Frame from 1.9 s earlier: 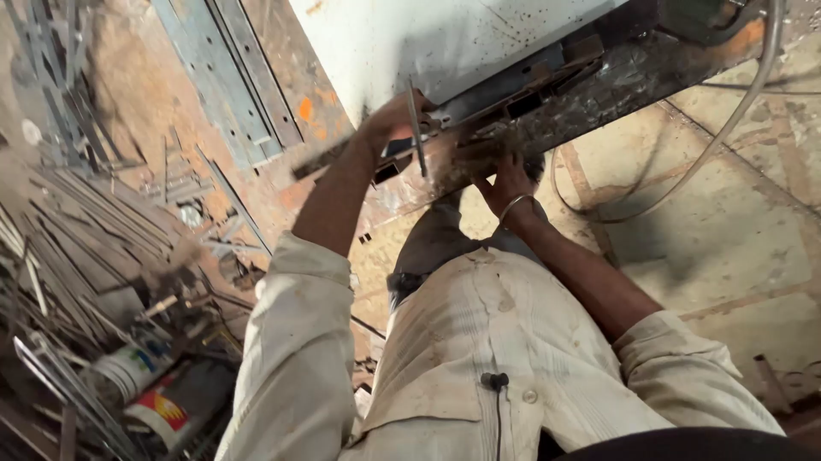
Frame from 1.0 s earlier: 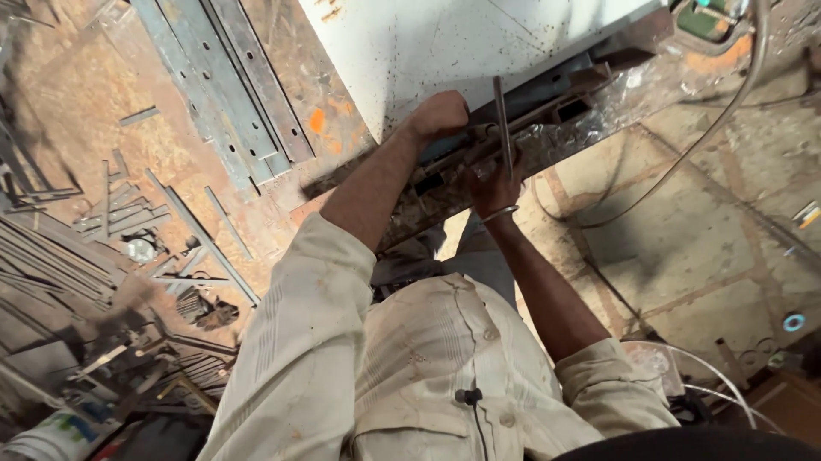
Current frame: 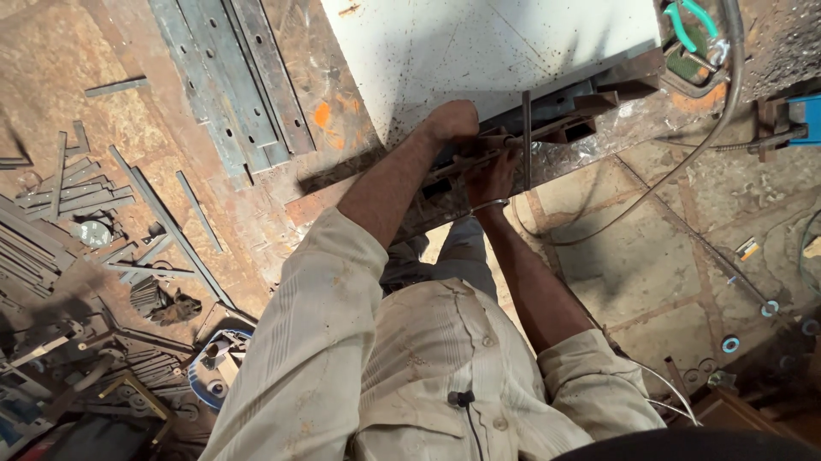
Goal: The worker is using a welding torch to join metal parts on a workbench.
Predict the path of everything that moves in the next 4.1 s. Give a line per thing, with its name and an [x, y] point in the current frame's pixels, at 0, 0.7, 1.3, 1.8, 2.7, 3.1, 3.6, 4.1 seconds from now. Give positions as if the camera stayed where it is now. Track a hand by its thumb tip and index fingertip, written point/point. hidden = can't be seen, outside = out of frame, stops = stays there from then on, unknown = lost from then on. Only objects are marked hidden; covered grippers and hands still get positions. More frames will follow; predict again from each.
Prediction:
screw clamp with T-handle: [511, 141] [516, 132] [516, 126] [510, 123] [407, 143] stops
left hand: [468, 143]/[466, 138] [477, 132]/[473, 128] [480, 118]/[477, 114] [480, 118]/[477, 115] [408, 110]/[409, 89] [466, 115]/[441, 74] [432, 119]/[401, 76] [430, 127]/[408, 91]
right hand: [465, 158]/[508, 129] [474, 270]/[494, 211] [568, 147]/[514, 110] [510, 144]/[540, 130] [476, 117]/[461, 96] [476, 113]/[485, 83] outside outside

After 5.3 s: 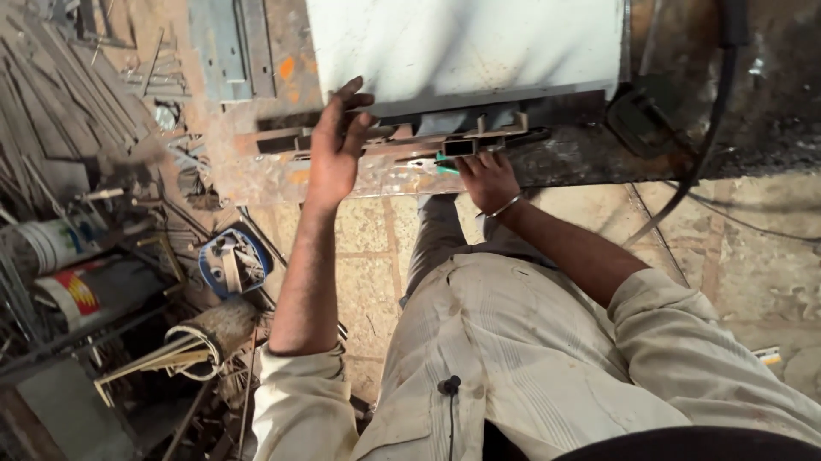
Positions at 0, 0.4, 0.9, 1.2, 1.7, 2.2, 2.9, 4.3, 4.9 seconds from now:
green-handled pliers: [439, 163] [416, 168] [381, 159] [361, 153] stops
short steel pin: hidden hidden hidden hidden [663, 21] [592, 61] [527, 117] hidden hidden
small flat steel plate: hidden hidden hidden hidden hidden hidden hidden [544, 147] [527, 152]
left hand: [362, 116]/[357, 82] [363, 110]/[358, 75] [378, 120]/[372, 85] [379, 127]/[378, 97] [383, 128]/[381, 97] [489, 111]/[483, 79] [514, 135]/[508, 115] [538, 114]/[515, 102] [541, 109]/[522, 102]
right hand: [465, 175]/[458, 155] [450, 186]/[447, 178] [391, 174]/[389, 170] [475, 236]/[479, 226] [651, 45]/[682, 37] [600, 53]/[604, 53] [517, 126]/[527, 109] [544, 162]/[558, 154] [526, 172]/[538, 180]

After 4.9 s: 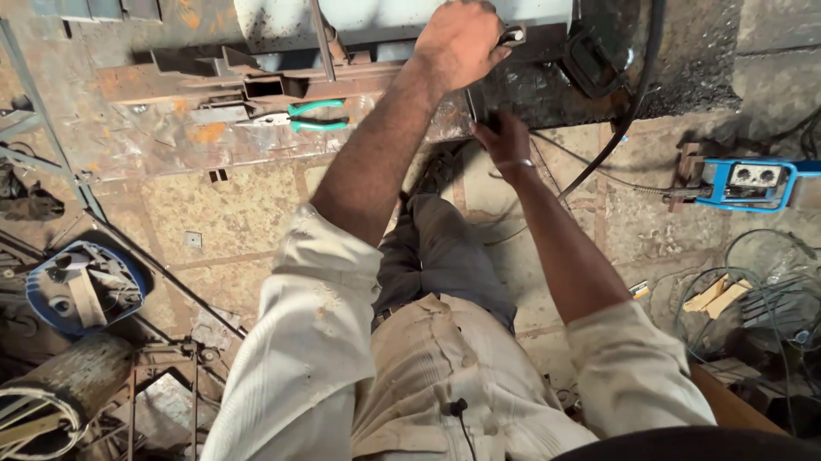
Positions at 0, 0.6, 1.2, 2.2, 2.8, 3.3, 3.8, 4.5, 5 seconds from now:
welding torch with cable: outside outside outside outside outside outside outside [521, 143] [503, 132]
small flat steel plate: [472, 106] [563, 82] [576, 12] outside [518, 3] [483, 12] [445, 15] outside outside
left hand: [508, 52]/[485, 44] [508, 39]/[490, 31] [511, 35]/[487, 28] [500, 37]/[490, 12] [504, 46]/[479, 26] [485, 41]/[449, 38] [465, 42]/[429, 34] [471, 26]/[446, 5] unknown
right hand: [472, 127]/[483, 135] [581, 98]/[588, 76] outside/[625, 6] outside [527, 7]/outside outside outside [516, 159]/[512, 156] [492, 145]/[495, 151]

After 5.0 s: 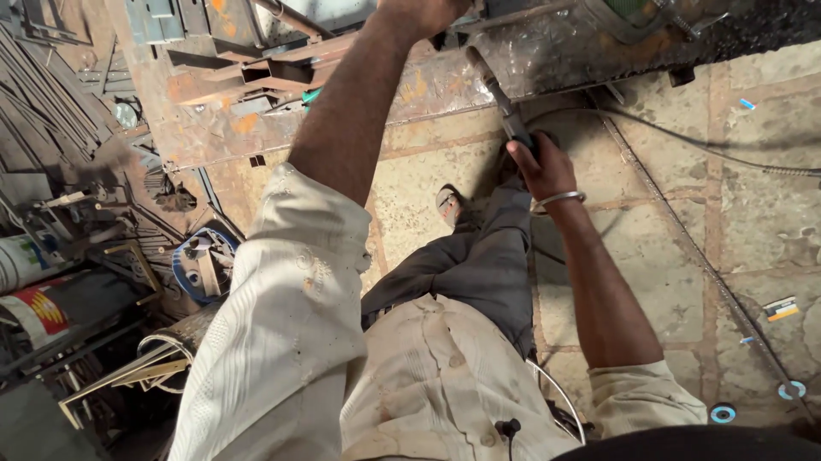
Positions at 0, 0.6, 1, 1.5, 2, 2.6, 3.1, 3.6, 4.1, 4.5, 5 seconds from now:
welding torch with cable: [517, 131] [500, 113] [495, 113] [495, 112] [495, 113] [513, 128] [589, 162] outside outside outside outside
small flat steel plate: outside outside outside outside outside outside outside [474, 188] stops
right hand: [509, 145]/[521, 150] [494, 120]/[500, 131] [489, 122]/[499, 135] [490, 120]/[497, 134] [491, 120]/[497, 138] [507, 136]/[511, 141] [589, 176]/[587, 174] outside outside outside outside/[616, 11]

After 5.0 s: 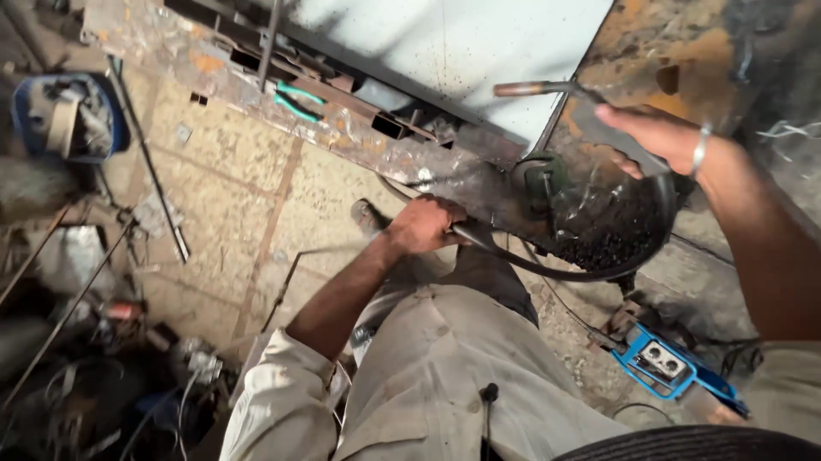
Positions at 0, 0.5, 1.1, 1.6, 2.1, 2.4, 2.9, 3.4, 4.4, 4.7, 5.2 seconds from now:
welding torch with cable: [609, 128] [575, 105] [544, 105] [534, 106] [536, 102] [534, 103] [534, 102] [534, 105] [541, 106] stops
left hand: [466, 242]/[463, 219] [499, 239]/[459, 179] [515, 232]/[472, 191] [521, 247]/[495, 194] [514, 255]/[501, 192] [528, 244]/[503, 191] [520, 250]/[503, 190] [514, 250]/[501, 189] stops
right hand: [608, 110]/[603, 142] [558, 98]/[567, 121] [532, 105]/[554, 120] [528, 108]/[550, 119] [530, 105]/[553, 117] [527, 105]/[547, 119] [527, 105]/[551, 116] [526, 109]/[549, 119] [537, 112]/[557, 120] [539, 109]/[550, 119] [540, 112]/[557, 122]

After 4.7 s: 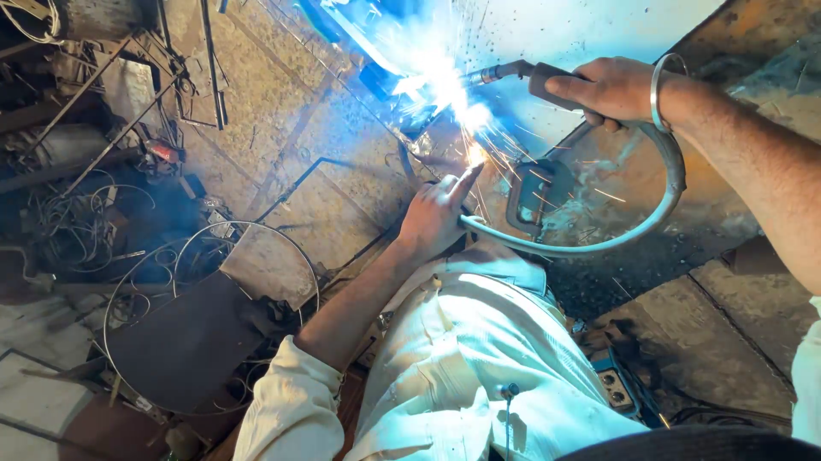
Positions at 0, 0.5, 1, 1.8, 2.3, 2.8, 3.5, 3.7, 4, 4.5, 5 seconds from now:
welding torch with cable: [562, 86] [562, 89] [565, 91] [577, 91] [583, 92] [591, 93] [600, 95] [604, 95] [607, 96] [616, 98] [618, 103]
left hand: [464, 220]/[473, 164] [464, 221]/[473, 161] [466, 217]/[474, 159] [469, 212]/[468, 161] [455, 208]/[472, 147] [469, 201]/[473, 157] [471, 203]/[462, 170] [472, 204]/[462, 166] [471, 201]/[474, 149] [457, 201]/[479, 142] [473, 206]/[481, 147]
right hand: [551, 89]/[573, 108] [550, 92]/[580, 114] [554, 92]/[581, 111] [567, 97]/[595, 121] [574, 93]/[598, 119] [582, 93]/[599, 119] [590, 95]/[607, 126] [593, 96]/[606, 126] [598, 96]/[607, 124] [610, 96]/[614, 129] [612, 102]/[614, 135]

